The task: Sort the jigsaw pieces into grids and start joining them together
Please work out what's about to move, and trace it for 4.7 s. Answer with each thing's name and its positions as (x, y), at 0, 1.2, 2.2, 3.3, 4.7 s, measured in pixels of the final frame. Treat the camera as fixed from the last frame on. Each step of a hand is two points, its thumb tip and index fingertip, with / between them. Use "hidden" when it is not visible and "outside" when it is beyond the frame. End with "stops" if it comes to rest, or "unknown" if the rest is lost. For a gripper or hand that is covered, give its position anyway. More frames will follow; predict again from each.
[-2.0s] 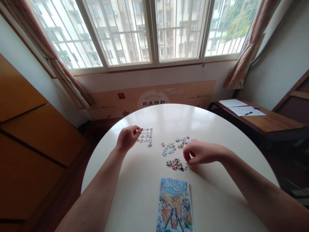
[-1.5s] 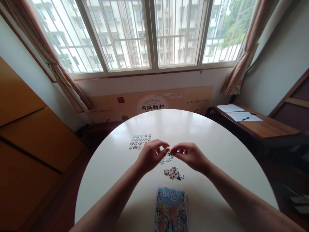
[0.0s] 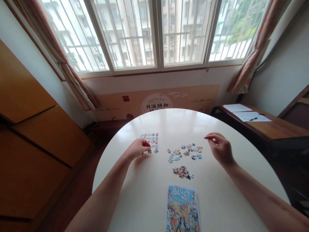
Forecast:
left hand: (151, 149)/(150, 149) (148, 154)/(151, 152) (149, 152)/(151, 152) (147, 142)/(147, 144) (172, 168)/(175, 169)
right hand: (208, 138)/(205, 140) (206, 140)/(202, 142) (204, 142)/(201, 144) (204, 141)/(201, 143) (204, 170)/(201, 172)

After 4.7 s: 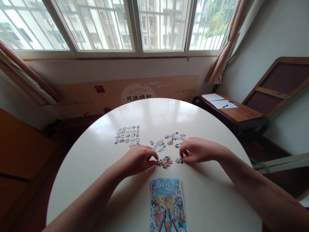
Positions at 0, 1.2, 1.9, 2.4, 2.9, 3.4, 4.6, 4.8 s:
small jigsaw piece: (179, 160) (167, 162) (120, 155) (124, 152) (126, 148) stops
small jigsaw piece: hidden hidden hidden hidden hidden hidden (167, 152) (165, 158)
left hand: (154, 163)/(158, 163) (166, 166)/(163, 165) (117, 158)/(115, 153) (123, 154)/(115, 153) (125, 151)/(117, 152) (126, 150)/(118, 152) (156, 154)/(153, 157) (165, 162)/(165, 164)
right hand: (187, 158)/(184, 161) (170, 161)/(169, 163) (174, 151)/(170, 153) (174, 153)/(170, 155) (174, 154)/(170, 156) (175, 153)/(170, 155) (168, 152)/(168, 154) (166, 158)/(166, 161)

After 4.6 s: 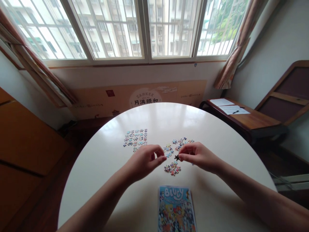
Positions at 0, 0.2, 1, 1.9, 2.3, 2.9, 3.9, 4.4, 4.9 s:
small jigsaw piece: (177, 157) (176, 164) (125, 157) (130, 152) stops
left hand: (166, 159)/(163, 161) (175, 167)/(175, 169) (124, 156)/(118, 163) (130, 150)/(124, 157) (129, 151)/(121, 158) (130, 151)/(123, 158) (164, 164)/(167, 163) (159, 158)/(160, 161) (176, 166)/(176, 168)
right hand: (178, 157)/(178, 159) (176, 164)/(176, 167) (184, 153)/(179, 151) (183, 156)/(178, 158) (182, 157)/(177, 159) (183, 157)/(177, 159) (184, 158)/(185, 160) (186, 160)/(186, 162) (179, 165)/(179, 168)

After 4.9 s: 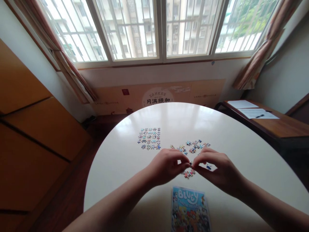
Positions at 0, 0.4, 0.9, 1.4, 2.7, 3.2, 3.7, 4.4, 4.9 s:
small jigsaw piece: (191, 165) (138, 150) (137, 151) (137, 149) hidden hidden hidden hidden (140, 146)
left hand: (191, 167)/(191, 169) (140, 148)/(136, 152) (137, 149)/(133, 151) (137, 150)/(135, 150) (141, 149)/(143, 149) (142, 147)/(142, 147) (147, 149)/(149, 148) (146, 144)/(146, 144) (178, 171)/(181, 165)
right hand: (194, 167)/(194, 170) (201, 158)/(197, 157) (200, 159)/(196, 158) (198, 160)/(193, 161) (198, 161)/(194, 160) (199, 158)/(195, 158) (199, 158)/(195, 159) (200, 157)/(195, 158) (192, 175)/(188, 170)

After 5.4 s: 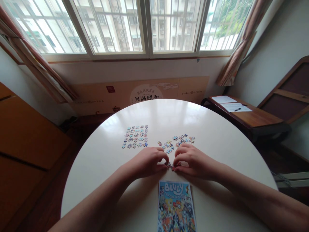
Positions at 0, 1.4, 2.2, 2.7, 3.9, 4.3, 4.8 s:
small jigsaw piece: (168, 164) (159, 162) (166, 176) (139, 168) (128, 161) (127, 164) (114, 144)
left hand: (165, 167)/(169, 166) (154, 162)/(158, 163) (162, 173)/(167, 179) (133, 172)/(135, 172) (124, 163)/(114, 162) (127, 163)/(116, 163) (114, 146)/(112, 146)
right hand: (175, 170)/(175, 169) (186, 159)/(184, 158) (186, 154)/(182, 152) (186, 153)/(182, 153) (187, 153)/(182, 154) stops

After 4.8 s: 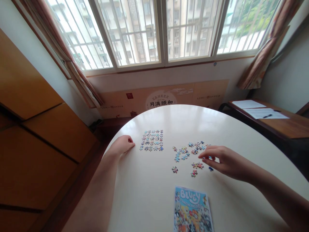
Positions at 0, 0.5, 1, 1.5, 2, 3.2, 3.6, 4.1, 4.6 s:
small jigsaw piece: (134, 145) (140, 134) (141, 133) (142, 133) (140, 131) stops
small jigsaw piece: hidden hidden hidden hidden hidden (189, 143) (188, 143) (191, 133) (195, 127)
left hand: (134, 146)/(132, 146) (139, 135)/(142, 134) (138, 136)/(142, 133) (138, 137)/(143, 132) (137, 134)/(139, 128) (133, 131)/(134, 131) stops
right hand: (204, 161)/(199, 162) (203, 162)/(198, 163) (203, 162)/(198, 164) (204, 159)/(199, 160) (210, 140)/(204, 137) (190, 144)/(190, 142) (191, 142)/(190, 141) (193, 133)/(190, 134) (200, 126)/(197, 126)

